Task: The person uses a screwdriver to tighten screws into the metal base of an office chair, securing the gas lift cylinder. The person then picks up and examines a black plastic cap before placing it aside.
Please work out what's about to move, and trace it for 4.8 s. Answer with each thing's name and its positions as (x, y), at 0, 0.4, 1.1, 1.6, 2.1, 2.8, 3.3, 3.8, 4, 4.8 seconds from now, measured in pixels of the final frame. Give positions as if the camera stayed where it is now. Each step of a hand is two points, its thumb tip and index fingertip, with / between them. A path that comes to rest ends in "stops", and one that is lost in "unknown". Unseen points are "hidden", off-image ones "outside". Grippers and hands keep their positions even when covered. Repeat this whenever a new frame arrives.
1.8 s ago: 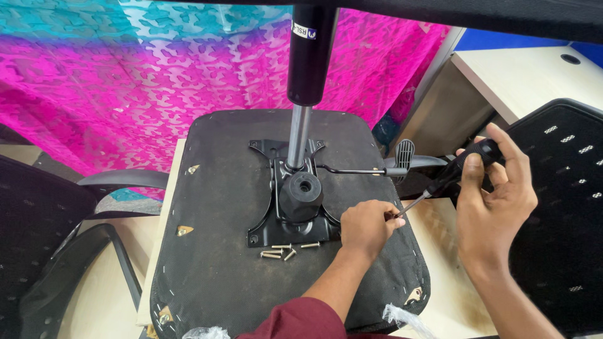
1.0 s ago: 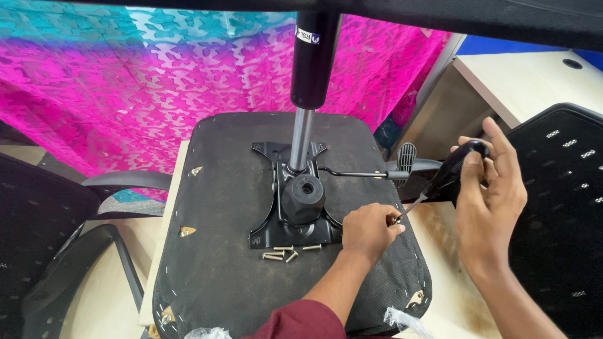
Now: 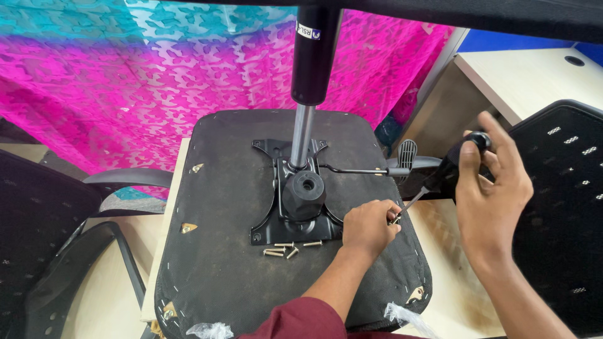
black-handled screwdriver: (443, 172) (445, 173) (445, 171) (439, 173) (440, 172) (441, 171) (453, 172) (438, 168) (433, 167) (416, 133)
silver screw: (396, 219) (395, 219) (396, 219) (397, 218) (397, 218) (398, 217) (396, 211) (338, 245) (317, 244) (309, 246)
left hand: (399, 228)/(397, 213) (399, 228)/(397, 213) (400, 226)/(398, 214) (399, 227)/(397, 213) (399, 226)/(397, 215) (397, 223)/(397, 216) (401, 216)/(392, 213) (342, 251)/(338, 245) (313, 250)/(312, 243) (380, 243)/(371, 206)
right hand: (467, 145)/(481, 116) (470, 143)/(487, 114) (468, 139)/(482, 112) (464, 138)/(466, 120) (454, 140)/(463, 121) (453, 142)/(466, 121) (489, 145)/(499, 120) (466, 140)/(481, 122) (458, 140)/(472, 122) (432, 109)/(443, 93)

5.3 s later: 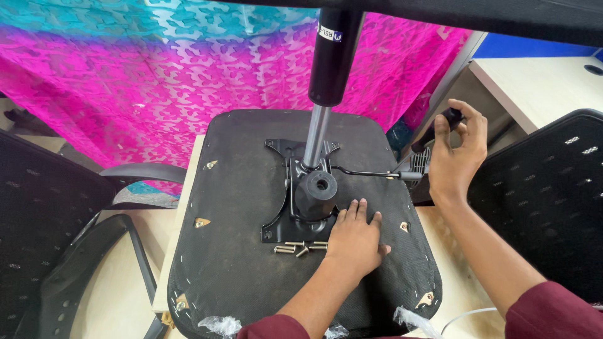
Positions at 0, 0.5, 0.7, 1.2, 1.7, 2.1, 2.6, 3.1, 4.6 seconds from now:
left hand: (386, 250)/(375, 212) (394, 231)/(387, 217) (408, 178)/(406, 170) (417, 143)/(417, 113) (424, 141)/(426, 108) (433, 135)/(435, 115) (432, 139)/(429, 119) (430, 143)/(424, 113) (435, 141)/(426, 118)
right hand: (439, 116)/(450, 102) (436, 110)/(444, 93) (441, 109)/(445, 91) (439, 113)/(436, 94) (431, 115)/(430, 95) (440, 120)/(444, 100) (436, 120)/(445, 95) (430, 126)/(437, 107) (437, 117)/(444, 92)

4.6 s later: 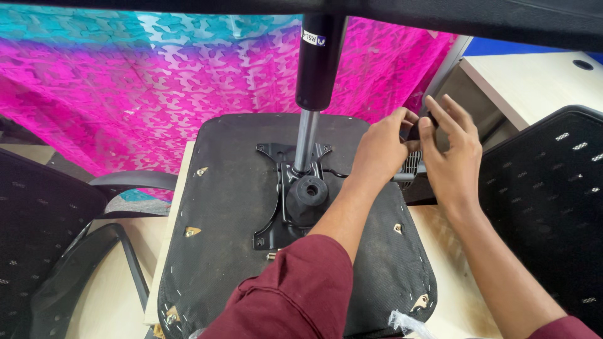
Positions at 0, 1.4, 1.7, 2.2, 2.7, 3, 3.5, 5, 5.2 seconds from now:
right hand: (424, 120)/(430, 95) (418, 126)/(427, 106) (424, 126)/(434, 104) (422, 128)/(433, 109) (423, 122)/(434, 97) (424, 128)/(429, 108) (428, 119)/(439, 93) (429, 116)/(430, 100) (425, 125)/(434, 104)

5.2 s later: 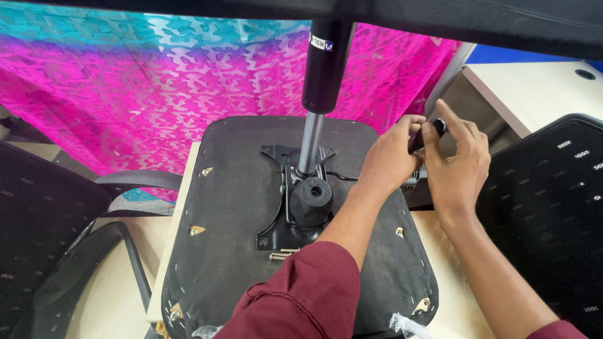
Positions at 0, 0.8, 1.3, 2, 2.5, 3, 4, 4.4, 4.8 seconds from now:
left hand: (426, 149)/(421, 122) (421, 151)/(426, 117) (430, 145)/(432, 118) (430, 146)/(434, 114) (431, 143)/(432, 110) (423, 142)/(426, 116) (430, 145)/(430, 113) stops
right hand: (429, 128)/(439, 107) (430, 128)/(435, 109) (435, 124)/(447, 96) (435, 127)/(443, 105) (441, 119)/(451, 96) (430, 121)/(441, 94) (434, 121)/(449, 94) (439, 123)/(453, 97) (442, 120)/(451, 94)

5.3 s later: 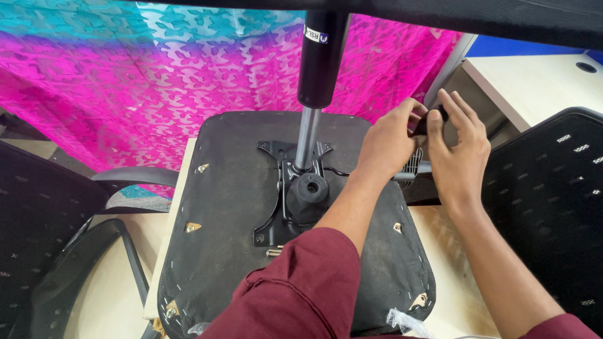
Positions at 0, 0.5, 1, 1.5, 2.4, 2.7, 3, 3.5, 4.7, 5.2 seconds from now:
left hand: (427, 140)/(421, 113) (429, 138)/(424, 109) (431, 135)/(430, 104) (429, 137)/(423, 113) (425, 134)/(419, 103) (423, 133)/(419, 110) (427, 138)/(421, 109) (430, 130)/(419, 109) (428, 128)/(420, 106) (434, 133)/(428, 101)
right hand: (432, 109)/(444, 83) (429, 120)/(440, 98) (438, 112)/(450, 87) (434, 104)/(441, 82) (421, 115)/(431, 91) (427, 111)/(436, 88) (433, 106)/(439, 79) (430, 118)/(441, 98) (427, 116)/(441, 94) (433, 117)/(442, 92)

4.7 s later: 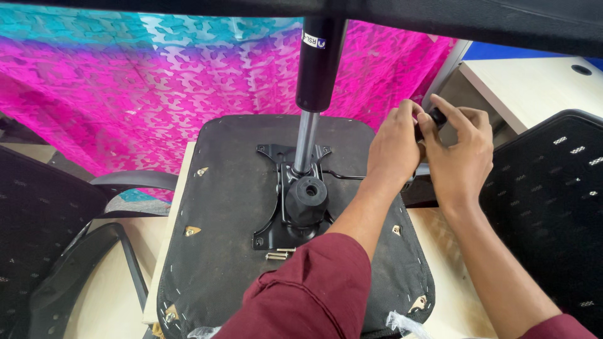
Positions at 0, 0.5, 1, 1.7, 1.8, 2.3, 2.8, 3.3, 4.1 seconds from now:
black-handled screwdriver: (418, 133) (423, 135) (422, 132) (419, 131) (420, 131) (417, 133) (417, 134) (422, 133) (390, 121)
left hand: (427, 134)/(419, 113) (434, 140)/(427, 108) (431, 138)/(431, 111) (430, 141)/(427, 107) (428, 141)/(424, 113) (427, 137)/(417, 114) (433, 136)/(420, 110) (430, 140)/(426, 112) (409, 108)/(384, 90)
right hand: (426, 123)/(439, 102) (432, 124)/(441, 100) (438, 119)/(448, 91) (435, 115)/(448, 86) (434, 115)/(440, 89) (424, 124)/(434, 103) (425, 122)/(434, 97) (432, 117)/(441, 94) (391, 160)/(395, 157)

